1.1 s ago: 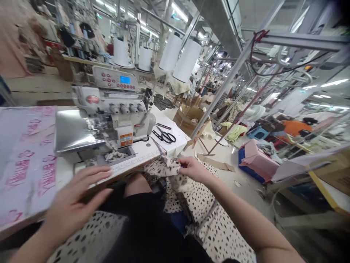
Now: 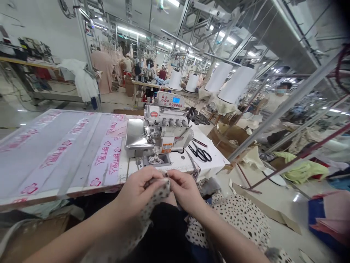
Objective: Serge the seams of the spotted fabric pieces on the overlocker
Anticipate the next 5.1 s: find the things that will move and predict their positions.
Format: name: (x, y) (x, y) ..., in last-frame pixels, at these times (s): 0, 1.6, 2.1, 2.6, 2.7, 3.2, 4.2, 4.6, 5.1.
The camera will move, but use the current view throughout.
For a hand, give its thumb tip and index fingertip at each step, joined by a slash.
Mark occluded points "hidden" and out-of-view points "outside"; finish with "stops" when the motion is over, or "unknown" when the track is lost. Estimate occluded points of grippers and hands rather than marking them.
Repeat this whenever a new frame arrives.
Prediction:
cream fabric piece with black spots: (155, 199) (147, 187) (118, 177) (112, 210) (110, 209) (133, 190) (88, 207) (92, 197) (96, 206)
right hand: (164, 178)/(160, 181) (175, 214)/(179, 208) (145, 209)/(153, 209) (159, 249)/(157, 231) (159, 247)/(157, 230) (155, 235)/(166, 216) unknown

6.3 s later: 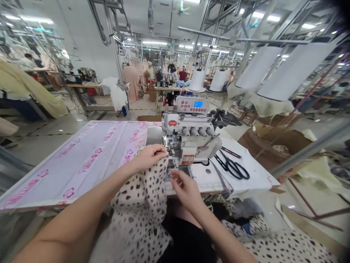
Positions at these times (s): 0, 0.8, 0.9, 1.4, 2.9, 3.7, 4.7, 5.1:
cream fabric piece with black spots: (145, 188) (148, 183) (149, 183) (151, 180) (156, 173) (149, 174) (150, 157) (157, 160)
left hand: (165, 154)/(165, 156) (165, 153)/(167, 154) (163, 151)/(165, 151) (162, 146)/(164, 147) (157, 137)/(158, 133) (134, 157)/(136, 156) (141, 130)/(142, 131) (154, 145)/(154, 140)
right hand: (172, 180)/(169, 174) (170, 155)/(171, 157) (171, 154)/(172, 157) (174, 150)/(173, 152) (168, 178)/(169, 181) (168, 191)/(161, 198) (168, 166)/(168, 178) (159, 180)/(166, 189)

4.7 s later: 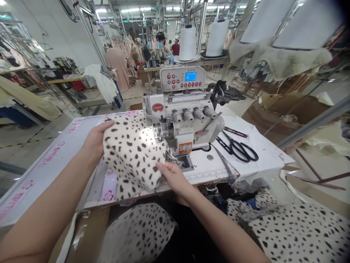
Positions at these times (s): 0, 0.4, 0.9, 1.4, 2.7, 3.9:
cream fabric piece with black spots: (134, 155) (143, 157) (144, 153) (146, 150) (141, 150) (140, 153)
left hand: (118, 124)/(123, 124) (136, 140)/(136, 134) (155, 157)/(163, 150) (156, 156)/(164, 147) (137, 193)/(143, 180) (133, 191)/(140, 189)
right hand: (157, 164)/(160, 176) (148, 181)/(159, 190) (155, 173)/(167, 183) (150, 178)/(155, 181) (155, 187)/(146, 187) (148, 198)/(138, 200)

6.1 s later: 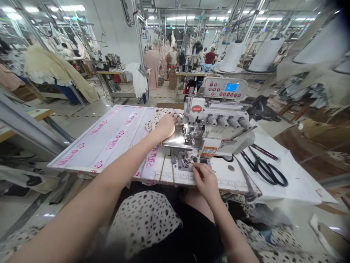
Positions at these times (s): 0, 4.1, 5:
cream fabric piece with black spots: hidden outside (208, 241)
right hand: (195, 168)/(192, 167) outside (217, 201)/(220, 200)

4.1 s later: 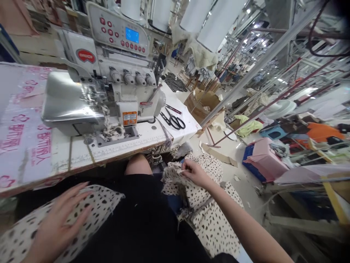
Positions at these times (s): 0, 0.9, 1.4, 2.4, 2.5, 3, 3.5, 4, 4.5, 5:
cream fabric piece with black spots: (176, 179) (123, 193) (121, 200) outside hidden hidden (18, 169) (45, 159) (56, 156) (61, 150)
left hand: (98, 202)/(103, 188) (110, 212)/(115, 216) (106, 184)/(106, 185) unknown
right hand: (183, 172)/(183, 171) (128, 157)/(135, 155) (116, 180)/(108, 182) (81, 227)/(80, 204) (60, 233)/(58, 194) (25, 242)/(58, 232) (42, 207)/(62, 204) (91, 113)/(94, 115) (99, 109)/(101, 111) (100, 120)/(100, 120)

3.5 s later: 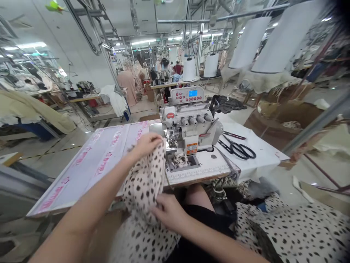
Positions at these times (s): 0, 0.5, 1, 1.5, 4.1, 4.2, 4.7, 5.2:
cream fabric piece with black spots: (145, 179) (153, 175) (156, 174) (158, 170) (159, 154) (158, 155) (152, 160) (163, 147)
left hand: (159, 137)/(160, 139) (169, 145)/(169, 147) (165, 141)/(166, 139) (163, 139)/(165, 138) unknown
right hand: (150, 207)/(159, 210) (172, 147)/(172, 147) (175, 143)/(176, 144) (176, 150)/(175, 151) (169, 161)/(174, 165) (168, 162)/(168, 162) (168, 165)/(165, 176) (170, 159)/(176, 168)

